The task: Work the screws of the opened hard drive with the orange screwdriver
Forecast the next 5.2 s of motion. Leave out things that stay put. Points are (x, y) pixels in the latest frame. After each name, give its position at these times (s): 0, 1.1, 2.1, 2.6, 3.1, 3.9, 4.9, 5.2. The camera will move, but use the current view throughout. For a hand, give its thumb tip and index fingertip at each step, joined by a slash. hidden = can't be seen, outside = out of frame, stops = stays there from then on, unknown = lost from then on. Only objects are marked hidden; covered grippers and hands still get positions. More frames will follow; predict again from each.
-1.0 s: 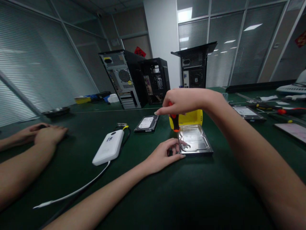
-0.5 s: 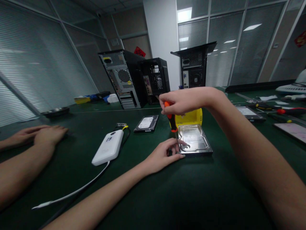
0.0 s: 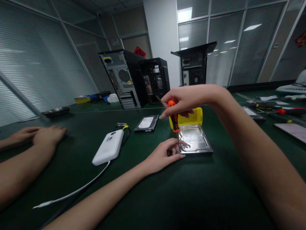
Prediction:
right hand: (164, 121)/(173, 116) (159, 105)/(170, 115) (167, 111)/(170, 111) (163, 113)/(169, 112) (160, 109)/(169, 117) (162, 111)/(170, 116) (159, 114)/(171, 118) (159, 114)/(169, 118)

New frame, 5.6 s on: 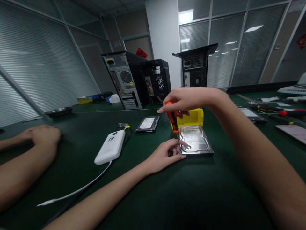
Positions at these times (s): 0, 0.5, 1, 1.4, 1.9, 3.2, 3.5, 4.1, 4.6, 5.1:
orange and black screwdriver: (175, 127) (178, 126) (177, 127) (176, 126) (176, 126) (176, 127) (176, 127) (193, 103) (185, 111) (183, 113)
left hand: (186, 156)/(188, 146) (187, 156)/(188, 147) (187, 156)/(188, 146) (187, 156)/(188, 146) (186, 157)/(188, 146) (187, 156)/(188, 146) (187, 156)/(188, 146) (185, 154)/(187, 146) (183, 148)/(188, 145) (183, 148)/(188, 145)
right hand: (161, 113)/(171, 119) (164, 116)/(172, 119) (157, 112)/(171, 118) (165, 116)/(172, 118) (159, 105)/(173, 118) (160, 114)/(174, 122) (167, 121)/(171, 121) (194, 99)/(192, 101) (188, 113)/(184, 112) (187, 114)/(183, 114)

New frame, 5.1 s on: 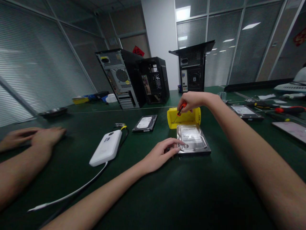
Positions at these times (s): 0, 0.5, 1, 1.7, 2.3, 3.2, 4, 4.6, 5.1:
orange and black screwdriver: (180, 112) (179, 112) (181, 112) (182, 111) (182, 112) (182, 113) (184, 110) (183, 119) (184, 121)
left hand: (179, 147)/(185, 145) (184, 155)/(186, 146) (184, 161)/(178, 155) (184, 158)/(176, 158) (177, 154)/(176, 154) (178, 158)/(176, 154) (169, 155)/(174, 151) (171, 153)/(174, 152) (177, 153)/(181, 153)
right hand: (184, 114)/(180, 113) (182, 113)/(179, 112) (185, 112)/(181, 111) (184, 111)/(182, 111) (184, 110)/(183, 111) (184, 111)/(183, 111) (181, 105)/(183, 104) (178, 111)/(179, 110) (181, 117)/(180, 115)

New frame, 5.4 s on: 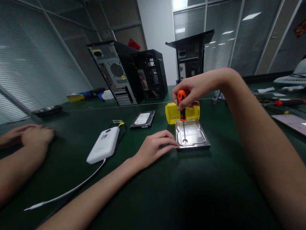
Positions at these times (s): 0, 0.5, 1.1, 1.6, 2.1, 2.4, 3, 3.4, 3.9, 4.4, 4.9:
orange and black screwdriver: (183, 116) (183, 116) (175, 117) (175, 119) stops
left hand: (175, 147)/(180, 147) (174, 148)/(179, 148) (178, 153)/(177, 146) (182, 151)/(180, 148) stops
right hand: (179, 112)/(177, 110) (178, 112)/(178, 109) (172, 111)/(170, 108) (173, 114)/(170, 111) (173, 115)/(169, 112) (173, 115)/(169, 111) (171, 116)/(168, 112) stops

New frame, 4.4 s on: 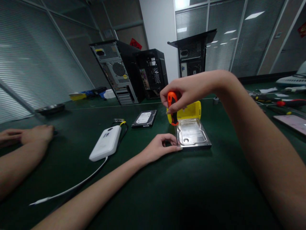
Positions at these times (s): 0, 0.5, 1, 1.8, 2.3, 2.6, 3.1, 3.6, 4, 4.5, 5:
right hand: (171, 116)/(168, 111) (171, 116)/(169, 111) (169, 117)/(168, 112) (168, 118)/(168, 114) (160, 116)/(170, 111) (163, 113)/(168, 110) (163, 113)/(167, 110) (163, 113)/(167, 111) (161, 117)/(166, 113) (151, 101)/(171, 114) (154, 107)/(172, 113)

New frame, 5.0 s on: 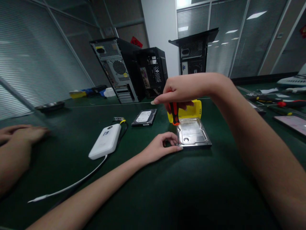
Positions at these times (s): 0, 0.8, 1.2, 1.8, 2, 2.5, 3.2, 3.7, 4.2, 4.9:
orange and black screwdriver: (176, 119) (176, 119) (176, 118) (195, 121) (190, 120) (196, 122) (197, 120) (195, 120) (192, 121) (192, 122)
right hand: (154, 105)/(172, 112) (160, 101)/(172, 112) (163, 98)/(175, 109) (199, 103)/(203, 103) (187, 110)/(189, 108) (194, 119)/(207, 93) (197, 116)/(207, 85) (200, 113)/(203, 92) (197, 118)/(201, 89) (197, 119)/(201, 93)

